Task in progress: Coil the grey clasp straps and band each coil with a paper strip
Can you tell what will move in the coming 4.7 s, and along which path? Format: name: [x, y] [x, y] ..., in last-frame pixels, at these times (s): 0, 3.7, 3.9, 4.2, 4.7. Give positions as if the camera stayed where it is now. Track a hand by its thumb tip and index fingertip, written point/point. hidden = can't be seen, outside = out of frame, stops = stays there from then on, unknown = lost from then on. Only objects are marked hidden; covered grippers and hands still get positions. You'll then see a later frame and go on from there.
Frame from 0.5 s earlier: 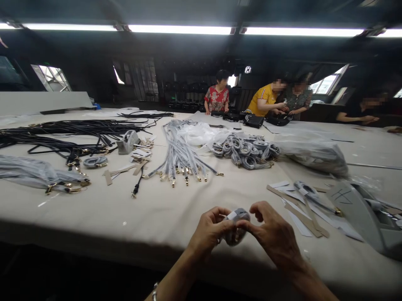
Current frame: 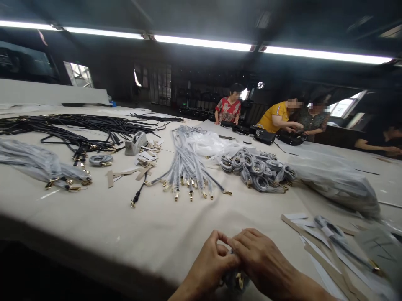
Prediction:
left hand: [242, 262]/[231, 243] outside unknown

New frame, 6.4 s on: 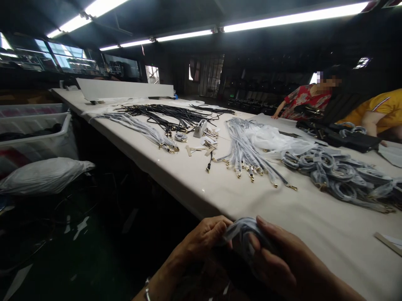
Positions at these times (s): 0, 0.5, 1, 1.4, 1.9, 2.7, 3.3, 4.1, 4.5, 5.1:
grey clasp strap: [244, 234] [264, 199] [253, 203] [261, 224] [294, 227] [291, 222] stops
left hand: [232, 229]/[235, 239] [243, 226]/[241, 216] [258, 249]/[260, 242] [255, 254]/[253, 240] [284, 239]/[288, 230] [292, 243]/[291, 242] [281, 235]/[288, 232] [283, 229]/[283, 232] stops
right hand: [256, 216]/[252, 252] [288, 189]/[262, 194] [249, 222]/[244, 223] [255, 246]/[261, 246] [289, 246]/[293, 251] [302, 252]/[291, 236] [300, 241]/[297, 237] outside [375, 239]/[380, 237] outside/[396, 234]

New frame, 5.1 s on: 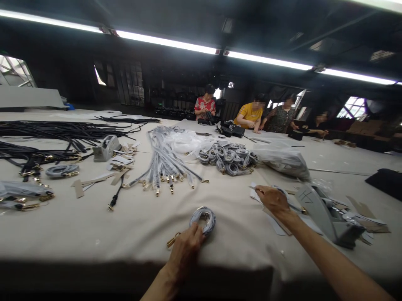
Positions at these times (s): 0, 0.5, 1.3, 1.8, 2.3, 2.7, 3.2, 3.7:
grey clasp strap: [203, 222] [189, 217] [204, 230] [204, 235] [206, 241] [200, 240] [204, 241] [210, 242]
brown and white paper strip: [259, 192] [221, 235] [198, 234] [199, 239] [203, 251] [197, 256] [200, 251] [203, 251]
left hand: [198, 235]/[202, 236] [184, 218]/[188, 229] [198, 247]/[205, 244] [199, 248]/[202, 251] [198, 254]/[200, 249] [199, 260]/[202, 256] [199, 256]/[196, 256] [195, 250]/[198, 256]
right hand: [255, 191]/[253, 191] [223, 235]/[217, 226] [205, 238]/[202, 240] [204, 244]/[198, 239] [207, 255]/[201, 248] [202, 253]/[199, 249] [201, 253]/[200, 248] [206, 254]/[202, 247]

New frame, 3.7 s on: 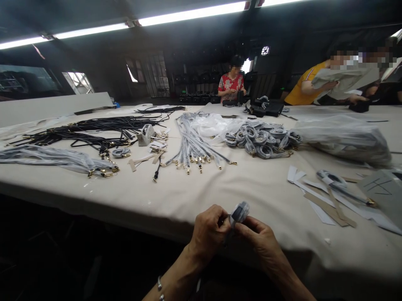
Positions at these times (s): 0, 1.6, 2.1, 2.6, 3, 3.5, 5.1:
grey clasp strap: [239, 215] [259, 210] [272, 221] [273, 220] [265, 211] [252, 209] hidden
brown and white paper strip: [232, 221] [252, 213] [264, 220] [261, 213] [260, 216] [249, 214] hidden
left hand: [224, 219]/[227, 224] [259, 213]/[247, 215] [272, 220]/[256, 220] [266, 213]/[257, 215] [264, 217]/[255, 217] [249, 219]/[245, 214] [195, 196]/[200, 197]
right hand: [235, 223]/[231, 218] outside unknown

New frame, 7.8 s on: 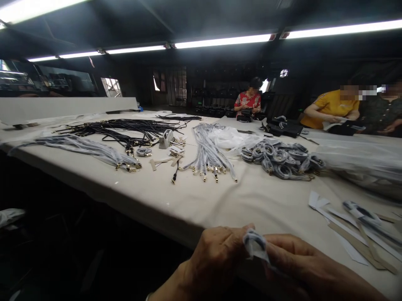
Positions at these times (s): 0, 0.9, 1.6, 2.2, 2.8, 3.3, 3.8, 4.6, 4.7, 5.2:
grey clasp strap: [256, 247] [271, 217] [242, 231] [250, 188] [230, 234] [239, 194] [239, 209] [275, 173] [269, 178] [258, 210]
right hand: [260, 241]/[267, 281] [281, 208]/[274, 202] [246, 225]/[241, 254] [257, 189]/[242, 183] [234, 247]/[239, 250] [252, 180]/[231, 185] [236, 229]/[238, 229] [278, 176]/[262, 169] [264, 189]/[256, 178] [252, 233]/[259, 229]

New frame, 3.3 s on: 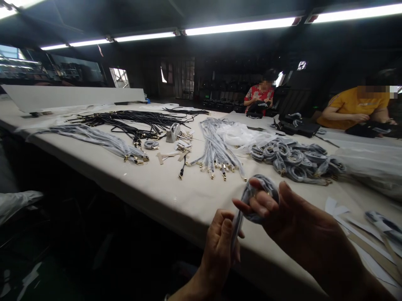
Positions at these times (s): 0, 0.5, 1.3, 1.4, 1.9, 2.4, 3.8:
grey clasp strap: [258, 199] [253, 212] [301, 178] [292, 183] [272, 214] [270, 222] [262, 218]
left hand: [235, 219]/[242, 226] [232, 248]/[234, 228] [271, 235]/[271, 232] [273, 232]/[284, 241] [261, 241]/[257, 232] [254, 228]/[257, 223] [254, 232]/[262, 235]
right hand: [277, 186]/[251, 189] [249, 233]/[250, 234] [309, 184]/[288, 174] [288, 196]/[278, 183] [265, 238]/[272, 235] [264, 242]/[267, 241] [276, 240]/[269, 228]

